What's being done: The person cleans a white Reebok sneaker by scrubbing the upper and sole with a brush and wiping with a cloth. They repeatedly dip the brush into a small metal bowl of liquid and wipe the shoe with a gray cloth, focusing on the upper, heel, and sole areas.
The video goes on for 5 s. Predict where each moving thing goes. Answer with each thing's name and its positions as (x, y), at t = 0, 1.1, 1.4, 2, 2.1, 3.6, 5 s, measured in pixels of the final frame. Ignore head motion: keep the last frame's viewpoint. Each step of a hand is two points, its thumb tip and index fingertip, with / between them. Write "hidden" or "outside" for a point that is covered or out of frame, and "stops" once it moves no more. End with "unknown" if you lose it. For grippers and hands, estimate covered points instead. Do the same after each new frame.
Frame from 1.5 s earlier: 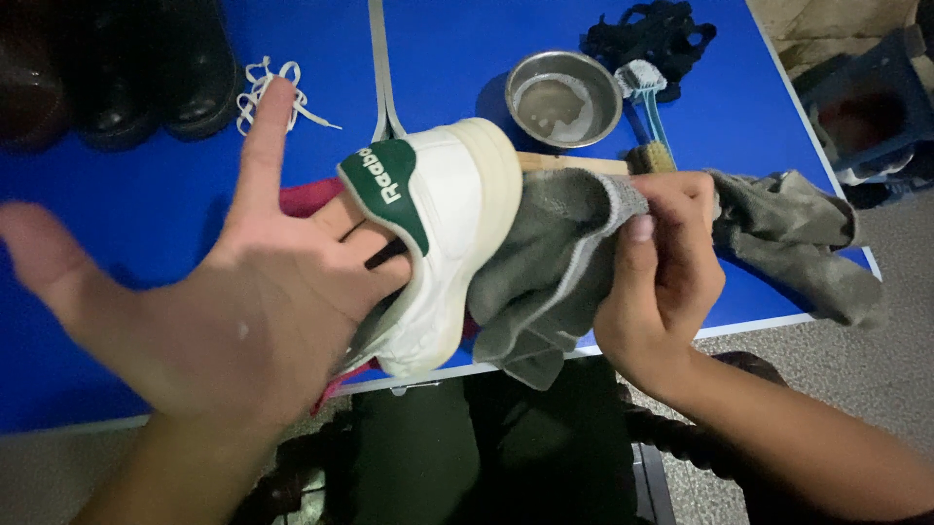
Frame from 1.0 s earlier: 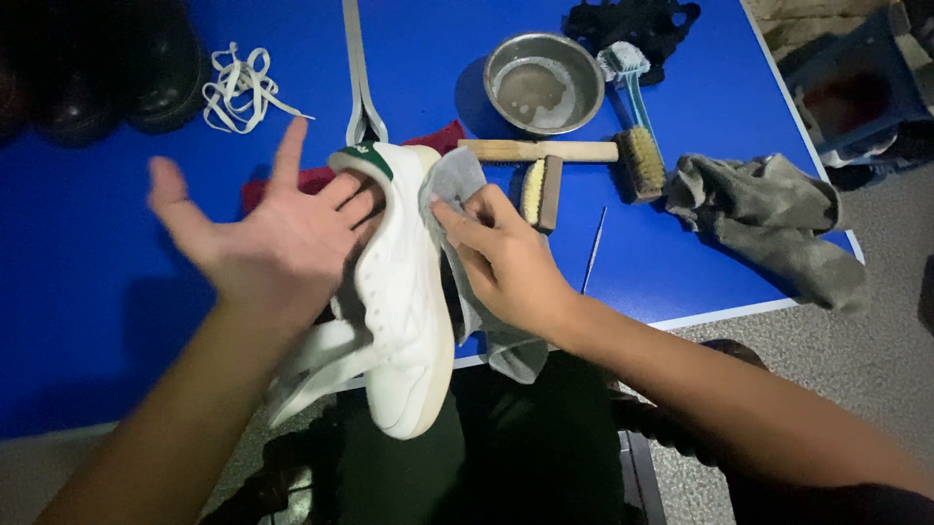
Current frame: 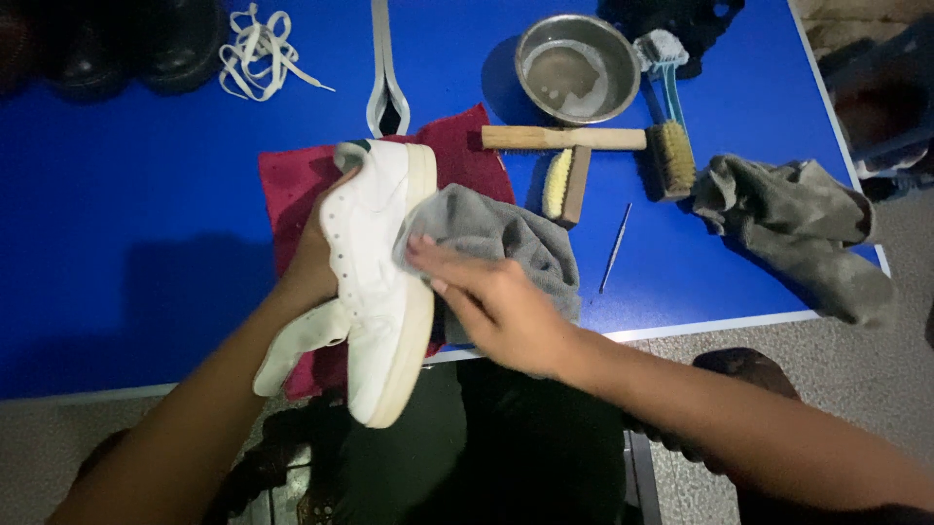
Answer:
white Reebok sneaker: (379, 277) (405, 278) (427, 300) (427, 311) (426, 291) (407, 276) (405, 270)
gray cloth with light trim: (493, 255) (476, 276) (509, 261) (490, 257) (476, 262) (486, 263) (489, 286)
left hand: (370, 165)/(399, 174) (403, 211)/(353, 165) (437, 244)/(431, 173) (434, 230)/(425, 163) (424, 230)/(412, 160) (400, 200)/(378, 162) (396, 175)/(385, 164)
right hand: (436, 281)/(399, 254) (491, 273)/(455, 247) (463, 236)/(432, 193) (445, 276)/(405, 244) (410, 322)/(372, 312) (480, 286)/(454, 280) (562, 224)/(534, 219)

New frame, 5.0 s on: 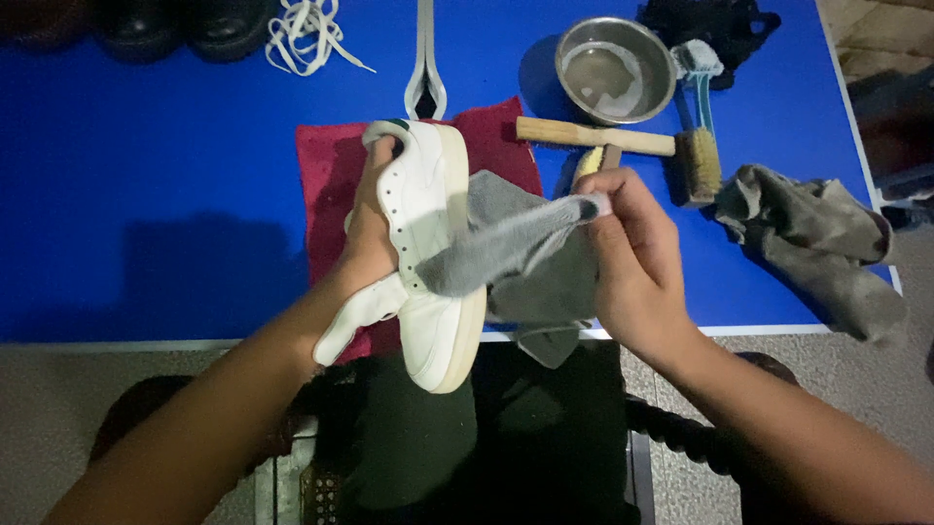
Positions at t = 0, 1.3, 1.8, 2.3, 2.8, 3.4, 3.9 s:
white Reebok sneaker: (430, 251) (431, 250) (381, 181) (380, 186) (401, 181) (350, 174) (345, 192)
gray cloth with light trim: (525, 262) (543, 260) (530, 255) (525, 262) (515, 217) (511, 252) (612, 280)
left hand: (431, 157)/(419, 146) (415, 163)/(407, 146) (301, 134)/(306, 94) (379, 152)/(361, 104) (343, 127)/(365, 72) (360, 118)/(326, 84) (391, 150)/(396, 137)
right hand: (603, 207)/(576, 200) (606, 244)/(578, 245) (517, 260)/(500, 201) (524, 292)/(515, 247) (514, 290)/(466, 268) (563, 343)/(595, 352) (519, 309)/(515, 169)

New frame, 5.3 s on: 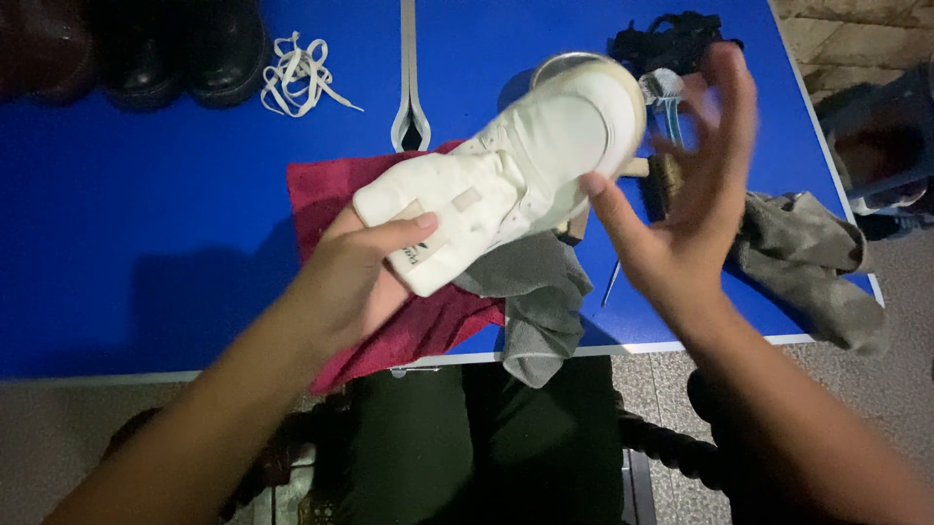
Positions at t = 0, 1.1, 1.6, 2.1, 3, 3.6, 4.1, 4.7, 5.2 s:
white Reebok sneaker: (518, 168) (490, 238) (480, 249) (482, 250) (480, 250) (450, 242) (459, 241) (464, 249) (464, 248)
wooden block brush with yellow bristles: (572, 226) (572, 226) (572, 226) (572, 226) (572, 226) (576, 193) (586, 188) (593, 86) (570, 71)
left hand: (437, 224)/(447, 163) (451, 294)/(491, 240) (480, 294)/(483, 247) (472, 310)/(496, 237) (451, 307)/(489, 231) (432, 268)/(457, 208) (445, 278)/(472, 218) (444, 296)/(477, 223) (442, 292)/(475, 219)
right hand: (592, 178)/(735, 68) (527, 255)/(519, 160) (527, 257)/(483, 202) (534, 258)/(475, 201) (637, 132)/(654, 81) (563, 249)/(569, 154) (589, 238)/(603, 190) (579, 109)/(601, 77) (567, 103)/(595, 43)

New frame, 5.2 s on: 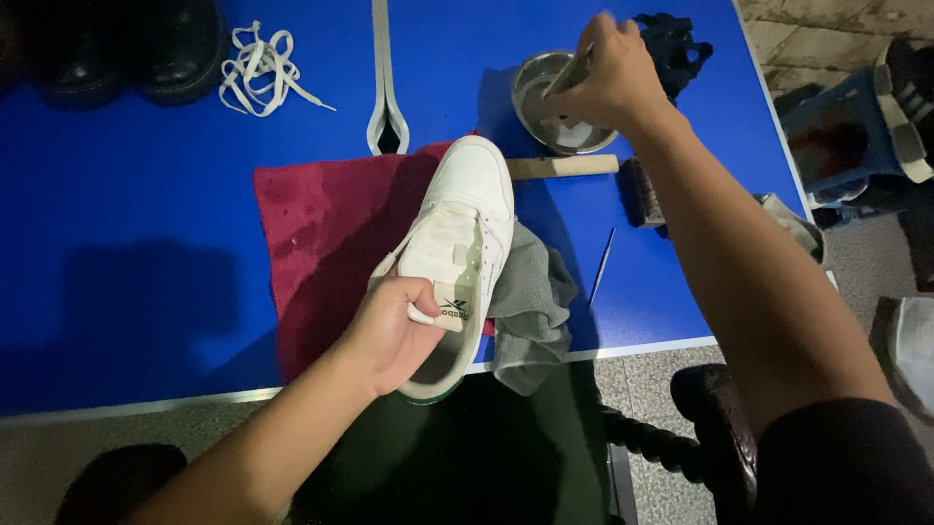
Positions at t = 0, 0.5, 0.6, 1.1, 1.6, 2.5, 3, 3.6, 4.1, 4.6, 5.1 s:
wooden block brush with yellow bristles: (569, 85) (569, 111) (569, 109) hidden hidden (601, 55) (568, 54) (471, 229) (462, 255) (459, 272) (473, 238)
left hand: (435, 311)/(465, 231) (435, 310)/(468, 232) (436, 310)/(468, 232) (436, 312)/(467, 235) (449, 304)/(467, 233) (440, 313)/(469, 233) (436, 315)/(467, 238) (448, 325)/(468, 258) (432, 302)/(465, 262) (371, 235)/(467, 221) (368, 234)/(477, 219)
right hand: (550, 108)/(579, 47) (545, 127)/(572, 61) (546, 125)/(572, 59) unknown

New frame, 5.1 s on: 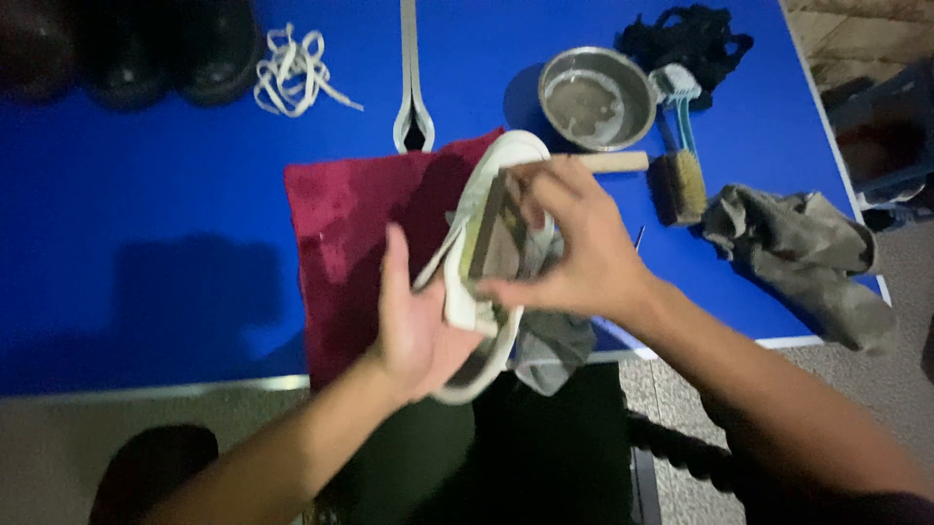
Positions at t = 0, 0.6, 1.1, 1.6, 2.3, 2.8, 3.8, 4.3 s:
wooden block brush with yellow bristles: (496, 233) (477, 279) (494, 227) (485, 246) (486, 241) (476, 252) (479, 288) (491, 222)
left hand: (393, 230)/(501, 216) (374, 236)/(490, 217) (389, 239)/(502, 213) (390, 229)/(500, 211) (380, 218)/(491, 199) (379, 216)/(488, 211) (368, 228)/(501, 222) (373, 232)/(497, 210)
right hand: (481, 289)/(540, 231) (481, 349)/(520, 273) (474, 295)/(533, 232) (473, 300)/(516, 238) (467, 296)/(521, 240) (483, 309)/(513, 250) (477, 357)/(510, 280) (474, 277)/(517, 229)

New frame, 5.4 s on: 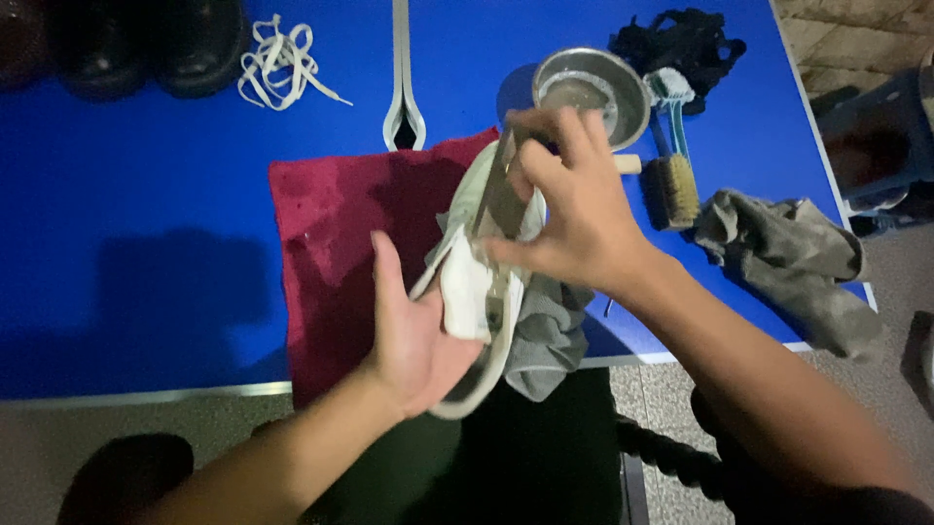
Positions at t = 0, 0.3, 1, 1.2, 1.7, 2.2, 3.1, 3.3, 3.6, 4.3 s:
white Reebok sneaker: (476, 277) (477, 276) (482, 283) (509, 296) (492, 293) (483, 289) (471, 283) (473, 285) (469, 277) (464, 280)
wooden block brush with yellow bristles: (504, 187) (508, 179) (511, 180) (526, 179) (512, 219) (484, 248) (484, 232) (491, 210) (473, 270) (467, 265)
left hand: (377, 239)/(501, 225) (370, 232)/(501, 219) (380, 236)/(506, 226) (406, 253)/(531, 246) (396, 245)/(511, 229) (378, 232)/(503, 223) (357, 231)/(498, 228) (354, 225)/(498, 236) (368, 231)/(494, 228) (356, 225)/(488, 220)
right hand: (470, 245)/(533, 192) (479, 245)/(526, 198) (491, 230)/(537, 192) (506, 182)/(520, 179) (506, 276)/(525, 207) (478, 307)/(513, 238) (477, 295)/(506, 228) (475, 275)/(515, 207) (483, 339)/(505, 269) (484, 328)/(499, 263)

